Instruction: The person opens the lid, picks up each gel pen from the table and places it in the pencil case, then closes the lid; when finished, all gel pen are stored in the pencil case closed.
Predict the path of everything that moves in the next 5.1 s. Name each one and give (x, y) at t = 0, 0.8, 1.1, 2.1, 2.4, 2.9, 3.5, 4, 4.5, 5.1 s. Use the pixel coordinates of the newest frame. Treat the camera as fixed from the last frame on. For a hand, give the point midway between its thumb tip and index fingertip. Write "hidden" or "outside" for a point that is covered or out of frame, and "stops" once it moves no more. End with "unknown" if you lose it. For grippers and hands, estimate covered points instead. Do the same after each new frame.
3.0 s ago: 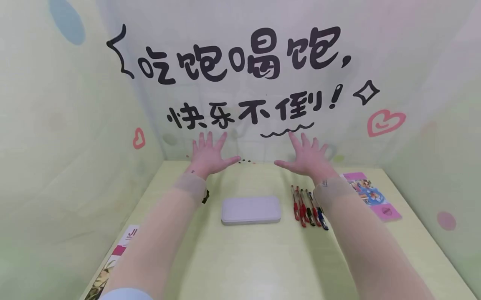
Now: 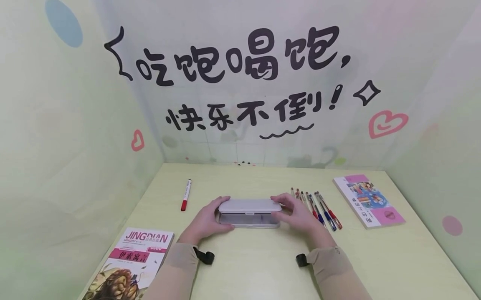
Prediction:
red gel pen: (329, 211) (329, 211) (329, 211) (329, 211) (329, 211) (328, 208) (326, 205) (326, 205) (298, 195) (258, 204)
right hand: (274, 209) (281, 193) (279, 190) (274, 190) (283, 188) (326, 197) (334, 212) (333, 212) (306, 200) (266, 208)

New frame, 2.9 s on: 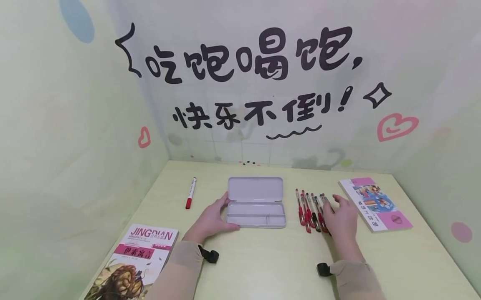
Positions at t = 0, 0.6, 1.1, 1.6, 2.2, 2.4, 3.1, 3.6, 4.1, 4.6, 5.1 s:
red gel pen: (334, 211) (332, 208) (332, 208) (305, 196) (263, 205) (258, 207) (251, 210) (252, 213) (254, 213) stops
right hand: (332, 199) (340, 215) (339, 214) (312, 201) (271, 208) (264, 210) (258, 213) (258, 214) (261, 210) (288, 197) (313, 197)

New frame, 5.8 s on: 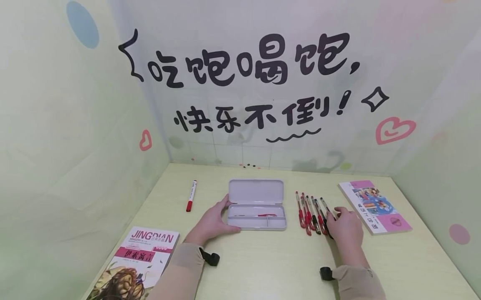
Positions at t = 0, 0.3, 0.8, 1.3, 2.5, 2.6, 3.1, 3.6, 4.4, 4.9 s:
blue gel pen: (330, 212) (330, 212) (330, 212) (323, 206) (274, 200) (269, 201) (257, 207) (254, 210) (254, 211) (258, 211)
right hand: (335, 212) (336, 216) (336, 218) (330, 212) (279, 205) (275, 206) (261, 212) (258, 214) (259, 214) (284, 201)

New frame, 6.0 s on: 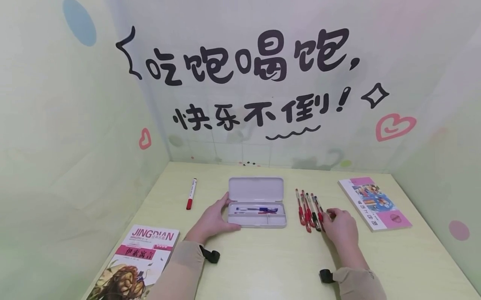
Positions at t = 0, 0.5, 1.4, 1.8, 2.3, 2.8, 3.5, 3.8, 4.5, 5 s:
blue gel pen: (322, 211) (323, 212) (325, 211) (325, 211) (309, 200) (269, 199) (251, 205) (251, 207) (253, 208) (256, 209)
right hand: (329, 214) (329, 217) (332, 219) (331, 218) (314, 206) (275, 204) (257, 209) (256, 211) (256, 209) (284, 199)

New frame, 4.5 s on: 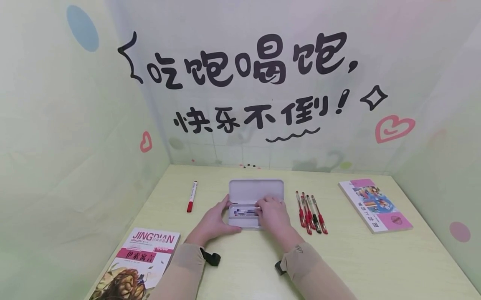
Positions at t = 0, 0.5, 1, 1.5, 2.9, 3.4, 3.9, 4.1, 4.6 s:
red gel pen: (320, 214) (320, 214) (319, 212) (319, 210) (318, 206) (297, 198) (294, 196) (291, 196) (262, 201)
right hand: (257, 211) (284, 201) (315, 204) (324, 214) (325, 216) (304, 207) (302, 205) (298, 203) (270, 205)

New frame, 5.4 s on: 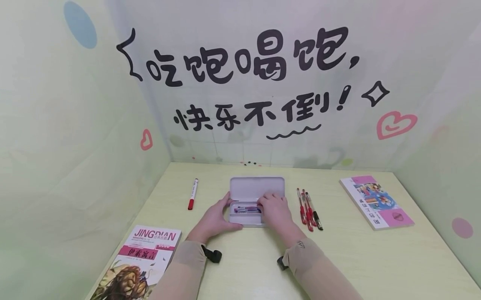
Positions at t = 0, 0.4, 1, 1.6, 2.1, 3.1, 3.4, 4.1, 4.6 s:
black gel pen: (315, 212) (315, 212) hidden hidden (316, 209) (322, 209) (324, 209) (303, 192) (275, 193)
right hand: (260, 208) (260, 206) (287, 198) (315, 205) (322, 215) (328, 219) (329, 218) (311, 201) (284, 199)

